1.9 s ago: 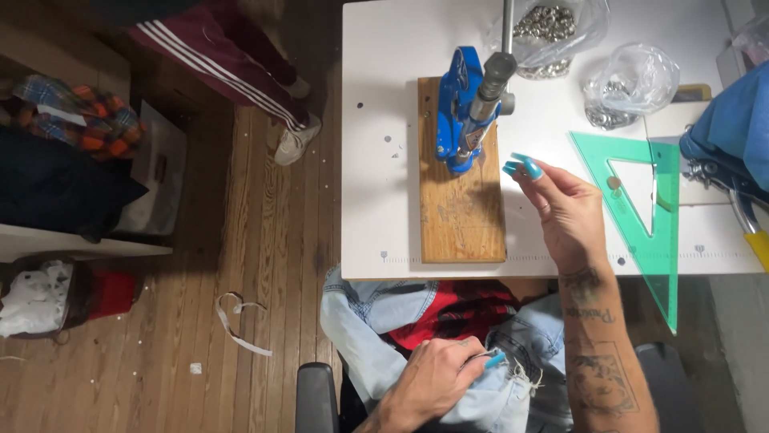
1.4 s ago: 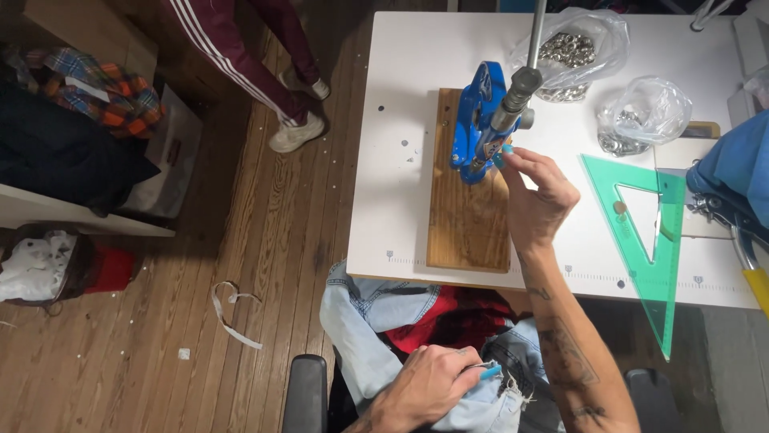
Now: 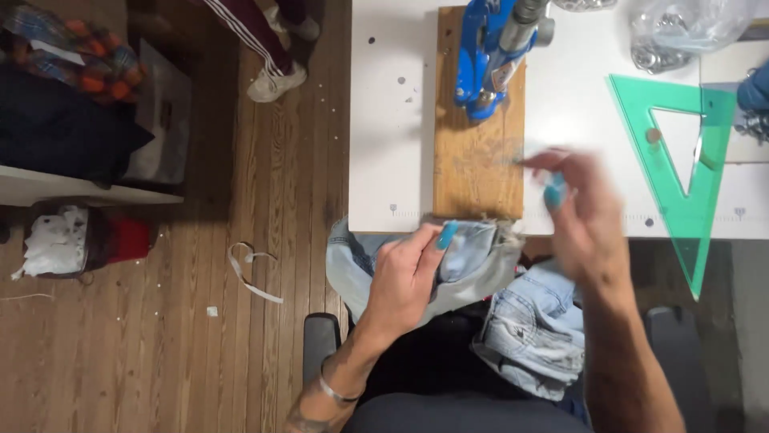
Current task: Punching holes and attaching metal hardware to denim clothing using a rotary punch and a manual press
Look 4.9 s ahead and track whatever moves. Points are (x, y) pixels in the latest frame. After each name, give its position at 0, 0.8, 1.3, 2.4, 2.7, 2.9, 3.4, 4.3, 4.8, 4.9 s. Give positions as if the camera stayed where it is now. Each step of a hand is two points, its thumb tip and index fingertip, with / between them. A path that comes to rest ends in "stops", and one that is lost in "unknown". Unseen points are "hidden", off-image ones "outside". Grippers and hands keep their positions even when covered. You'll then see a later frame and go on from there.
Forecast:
light blue denim garment: (469, 277) (492, 261) (475, 227) (426, 190) (422, 188) (424, 188) (419, 197) (427, 201) (427, 197) (425, 193)
left hand: (444, 241)/(450, 246) (470, 219)/(473, 234) (459, 148)/(457, 170) (459, 77)/(440, 100) (458, 79)/(440, 95) (460, 80)/(443, 92) (466, 91)/(450, 90) (453, 77)/(446, 99) (474, 104)/(482, 78) (473, 103)/(484, 89)
right hand: (545, 176)/(547, 143) (532, 191)/(514, 209) (500, 135)/(498, 165) (494, 82)/(500, 114) (490, 87)/(494, 114) (486, 88)/(491, 114) (488, 96)/(493, 119) (491, 91)/(491, 117) (489, 84)/(480, 108) (488, 84)/(482, 111)

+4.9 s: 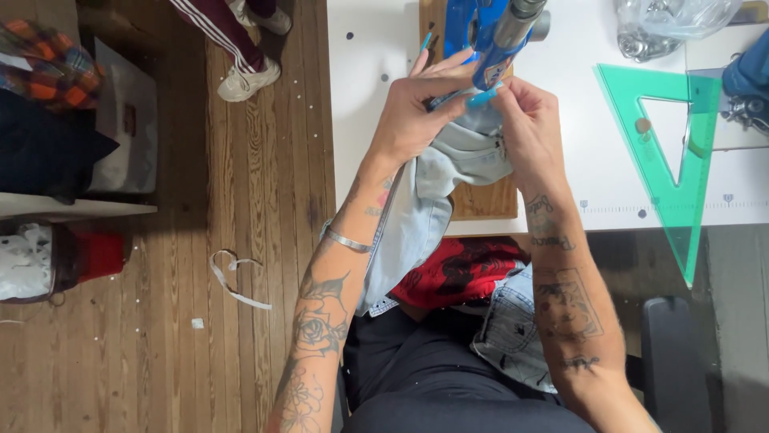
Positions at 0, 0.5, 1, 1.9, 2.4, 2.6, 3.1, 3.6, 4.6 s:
clear plastic bag of metal washers: (667, 24) (667, 24) (667, 24) (667, 24) (667, 17) (651, 19) (663, 27) (674, 29) (682, 16)
left hand: (475, 99)/(488, 83) (477, 97)/(484, 72) (484, 100)/(490, 64) (488, 99)/(489, 72) (484, 103)/(485, 73) (483, 105)/(486, 76) (484, 107)/(487, 78) (482, 107)/(483, 74) (479, 106)/(483, 73)
right hand: (492, 78)/(486, 107) (493, 96)/(480, 101) (496, 90)/(484, 104) (498, 93)/(490, 118) (706, 10)/outside (679, 23)/outside (727, 4)/(729, 12) outside (591, 106)/(599, 105)

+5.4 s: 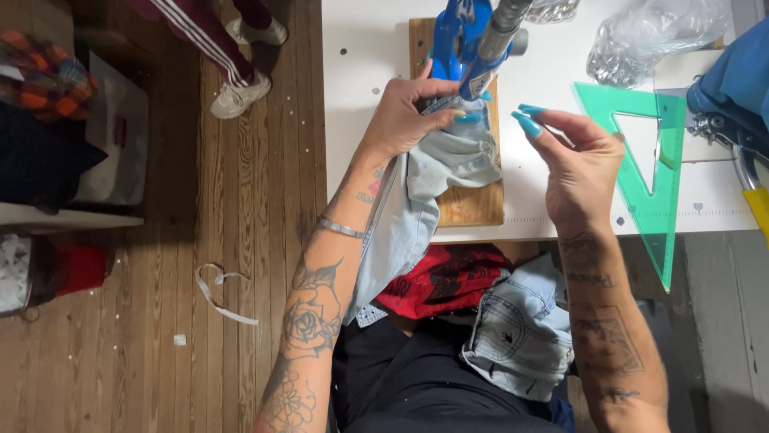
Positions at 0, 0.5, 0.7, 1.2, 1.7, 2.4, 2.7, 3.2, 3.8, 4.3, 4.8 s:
left hand: (460, 117)/(461, 85) (462, 114)/(468, 89) (460, 117)/(467, 89) (461, 117)/(463, 107) (457, 116)/(464, 101) (453, 118)/(462, 105) (454, 118)/(456, 113) (405, 20)/(370, 44) (436, 111)/(426, 121) (449, 91)/(442, 104) (451, 97)/(448, 113)
right hand: (526, 127)/(540, 112) (453, 106)/(486, 72) (456, 106)/(482, 70) (452, 106)/(472, 59) (459, 103)/(463, 80) (446, 101)/(462, 62) (449, 103)/(466, 69) (458, 114)/(478, 75) (453, 108)/(490, 68) (453, 102)/(492, 67) (459, 106)/(493, 65)

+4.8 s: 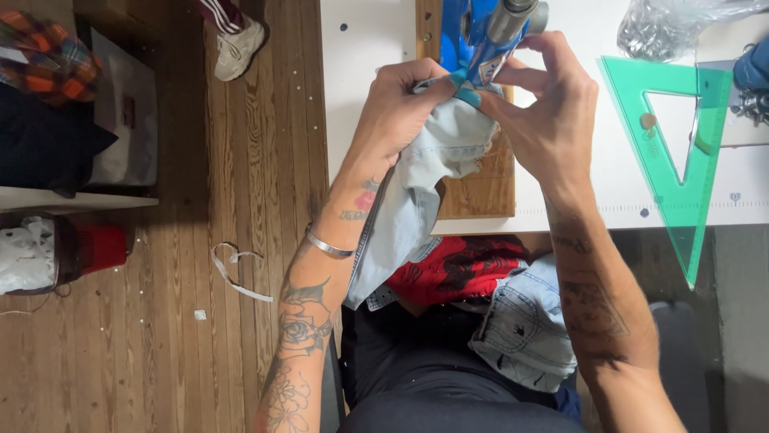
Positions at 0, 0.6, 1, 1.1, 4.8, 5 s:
light blue denim garment: (411, 198) (407, 197) (408, 197) (407, 199) (441, 146) (441, 163)
blue manual press on wooden base: (473, 48) (473, 48) (473, 48) (473, 48) outside outside
left hand: (459, 81)/(455, 99) (453, 80)/(456, 97) (452, 83)/(455, 97) (448, 85)/(454, 94) (598, 57)/(615, 172) (593, 181)/(569, 194)
right hand: (467, 92)/(506, 45) (461, 93)/(496, 40) (468, 95)/(488, 59) (469, 95)/(492, 67) (490, 97)/(499, 103) (493, 97)/(529, 105)

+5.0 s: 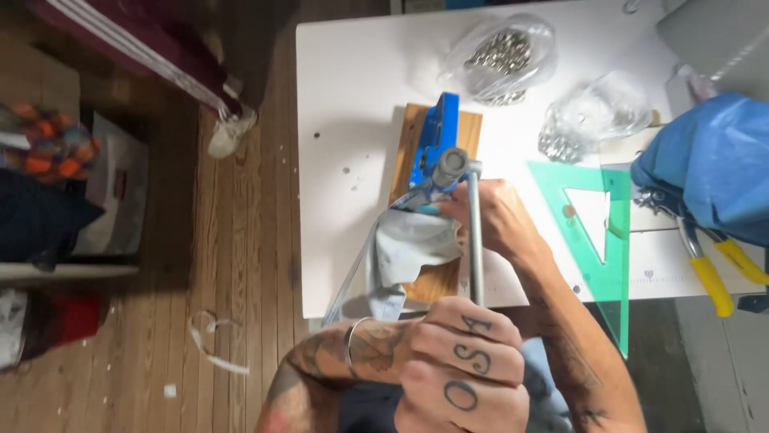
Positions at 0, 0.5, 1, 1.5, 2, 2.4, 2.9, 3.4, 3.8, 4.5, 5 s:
light blue denim garment: (399, 255) (376, 294) (396, 311) (393, 314) (424, 389) outside outside (424, 425) (417, 419) (380, 364) (400, 340)
blue manual press on wooden base: (437, 168) (450, 280) (445, 242) (436, 183) stops
left hand: (439, 350)/(456, 330) outside (467, 246)/(469, 225) (392, 230)/(380, 214) (423, 365)/(398, 373) outside outside (404, 410)/(404, 422) (388, 404)/(407, 385) (355, 358)/(335, 390) (365, 343)/(355, 373)
right hand: (439, 203)/(467, 210) (457, 215)/(465, 215) (478, 258)/(491, 230) (449, 257)/(464, 238) (506, 349)/(510, 324) (444, 410)/(449, 410) (445, 399)/(443, 394) (464, 387)/(468, 370) (443, 403)/(447, 341) (536, 127)/(536, 124) (519, 46)/(517, 52)

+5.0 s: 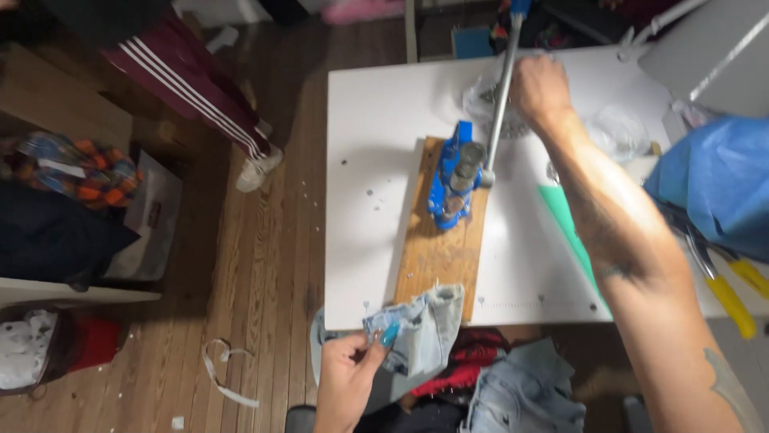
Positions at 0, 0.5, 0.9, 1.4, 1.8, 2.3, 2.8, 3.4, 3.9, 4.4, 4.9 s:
light blue denim garment: (421, 343) (428, 354) (435, 362) (429, 383) (428, 382) (428, 385) (438, 350) (438, 312) (435, 297) stops
small metal eyelet: hidden hidden (491, 214) (450, 224) (448, 220) (450, 221) hidden hidden hidden hidden hidden
left hand: (387, 340)/(378, 370) (408, 346)/(401, 377) (411, 355)/(385, 387) (407, 375)/(402, 401) (406, 375)/(419, 379) (408, 372)/(420, 371) (422, 285)/(417, 314) (429, 225)/(425, 247) (429, 209)/(428, 227) stops
right hand: (521, 85)/(520, 90) (525, 113)/(522, 104) (503, 213)/(500, 206) (455, 225)/(464, 217) (454, 222)/(462, 215) (453, 223)/(466, 213) (455, 291)/(455, 294) (473, 225)/(470, 236) (462, 204)/(465, 216) stops

